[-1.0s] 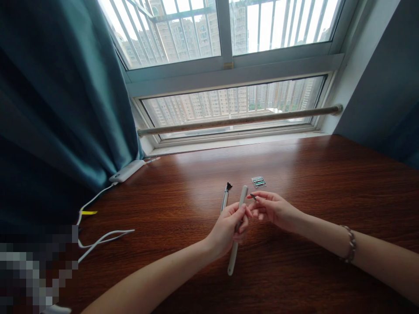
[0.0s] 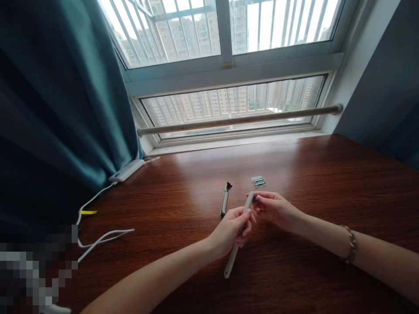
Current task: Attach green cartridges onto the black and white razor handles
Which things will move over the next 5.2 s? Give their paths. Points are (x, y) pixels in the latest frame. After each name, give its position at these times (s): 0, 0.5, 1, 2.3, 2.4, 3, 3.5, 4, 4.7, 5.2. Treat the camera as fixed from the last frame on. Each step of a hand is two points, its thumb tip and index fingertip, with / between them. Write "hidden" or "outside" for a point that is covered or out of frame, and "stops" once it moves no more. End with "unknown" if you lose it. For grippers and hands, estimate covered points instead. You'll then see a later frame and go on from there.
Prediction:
white long-handled cleaning brush: (239, 234) (239, 232) (237, 230) (239, 230) (240, 232) (239, 232) (242, 237) (246, 250) (252, 234) (268, 232)
green and black razor cartridge: (255, 198) (254, 196) (254, 194) (254, 198) (254, 200) (257, 201) (260, 192) (262, 190) (267, 174) (266, 175)
left hand: (252, 209)/(255, 221) (252, 208)/(253, 219) (248, 207)/(251, 218) (250, 207)/(253, 218) (253, 210)/(254, 222) (253, 210)/(254, 223) (256, 217)/(258, 231) (266, 233)/(264, 247) (266, 236)/(264, 241) (285, 237)/(283, 229)
right hand: (258, 198)/(250, 197) (260, 195)/(251, 202) (261, 194)/(249, 191) (257, 204)/(252, 199) (257, 203)/(253, 198) (257, 201)/(254, 195) (262, 194)/(259, 190) (263, 190)/(262, 187) (272, 175)/(269, 172) (270, 176)/(268, 173)

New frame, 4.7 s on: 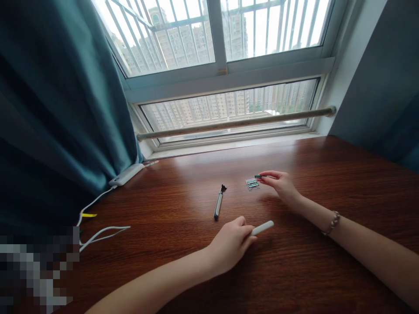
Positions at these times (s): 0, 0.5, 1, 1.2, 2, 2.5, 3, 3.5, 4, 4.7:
white long-handled cleaning brush: (244, 236) (260, 234) stops
green and black razor cartridge: (259, 177) (259, 178) (261, 176) (260, 174) (252, 177) stops
left hand: (255, 238)/(254, 243) (275, 239)/(273, 231) (278, 246)/(276, 226) (259, 207)/(261, 198) (252, 190)/(246, 175) stops
right hand: (263, 178)/(261, 175) (262, 179)/(260, 176) (265, 176)/(263, 175) (262, 172)/(261, 170) (253, 177)/(250, 172) (254, 178)/(252, 177) (253, 177)/(252, 173) (253, 177)/(252, 176) (254, 175)/(252, 176) (253, 184)/(253, 185)

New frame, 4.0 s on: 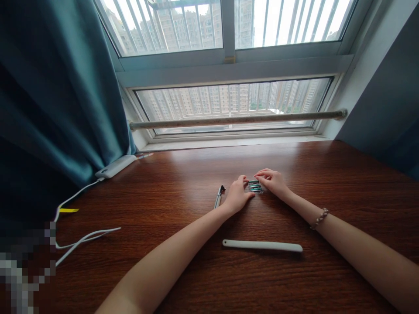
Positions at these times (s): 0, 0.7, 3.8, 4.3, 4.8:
green and black razor cartridge: (256, 189) (255, 189) (235, 240) stops
left hand: (255, 195)/(250, 179) (255, 195)/(250, 179) (235, 251)/(238, 229) stops
right hand: (257, 177)/(255, 178) (256, 188)/(255, 189) unknown

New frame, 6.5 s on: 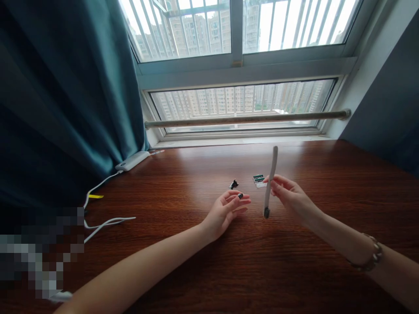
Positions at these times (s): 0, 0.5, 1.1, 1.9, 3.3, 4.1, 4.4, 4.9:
white long-handled cleaning brush: (271, 181) (262, 190) (257, 203) (260, 206) (262, 202) (261, 212) (261, 206) (265, 200)
green and black razor cartridge: (240, 196) (235, 193) (231, 192) (234, 196) (236, 197) (232, 198) (233, 221) (234, 219)
left hand: (239, 200)/(241, 196) (233, 195)/(236, 187) (232, 196)/(233, 185) (235, 202)/(236, 190) (239, 206)/(237, 192) (238, 204)/(234, 194) (233, 198)/(236, 196) (236, 232)/(238, 218)
right hand: (273, 183)/(265, 184) (270, 216)/(257, 185) (262, 210)/(251, 202) (263, 212)/(251, 200) (265, 208)/(256, 201) (264, 217)/(253, 211) (264, 212)/(254, 205) (266, 206)/(258, 201)

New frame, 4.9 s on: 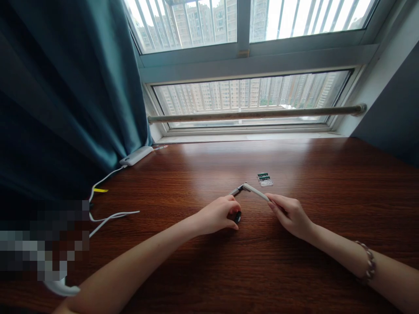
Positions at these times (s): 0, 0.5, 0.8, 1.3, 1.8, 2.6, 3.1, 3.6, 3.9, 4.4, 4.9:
green and black razor cartridge: (237, 218) (240, 198) (239, 192) (241, 198) (240, 195) (240, 199) (240, 197) (239, 197) (240, 197) (240, 197) (244, 203)
left hand: (239, 231)/(241, 216) (243, 207)/(242, 193) (242, 203)/(243, 187) (244, 206)/(245, 197) (242, 201)/(242, 189) (244, 209)/(241, 191) (243, 208)/(240, 185) (243, 205)/(243, 196) (241, 203)/(244, 199) (240, 200)/(243, 189) (244, 210)/(249, 200)

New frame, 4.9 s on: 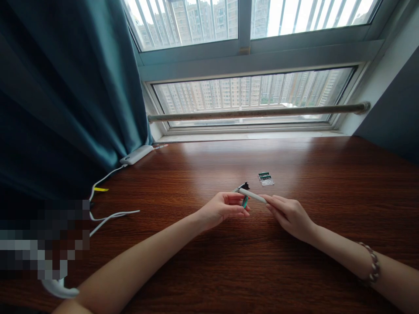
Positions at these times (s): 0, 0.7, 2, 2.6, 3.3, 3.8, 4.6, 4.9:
white long-handled cleaning brush: (268, 202) (269, 201) (268, 200) (269, 201) (269, 202) (271, 198) (274, 189) (278, 187)
left hand: (245, 210)/(250, 200) (239, 199)/(243, 188) (245, 208)/(247, 199) (244, 206)/(248, 197) (246, 211)/(252, 204) (241, 205)/(246, 195) (246, 213)/(253, 203) (247, 215)/(254, 204)
right hand: (270, 206)/(260, 197) (272, 206)/(262, 197) (270, 205)/(260, 196) (272, 206)/(262, 196) (270, 207)/(261, 197) (272, 203)/(264, 195) (281, 196)/(271, 184) (283, 194)/(273, 182)

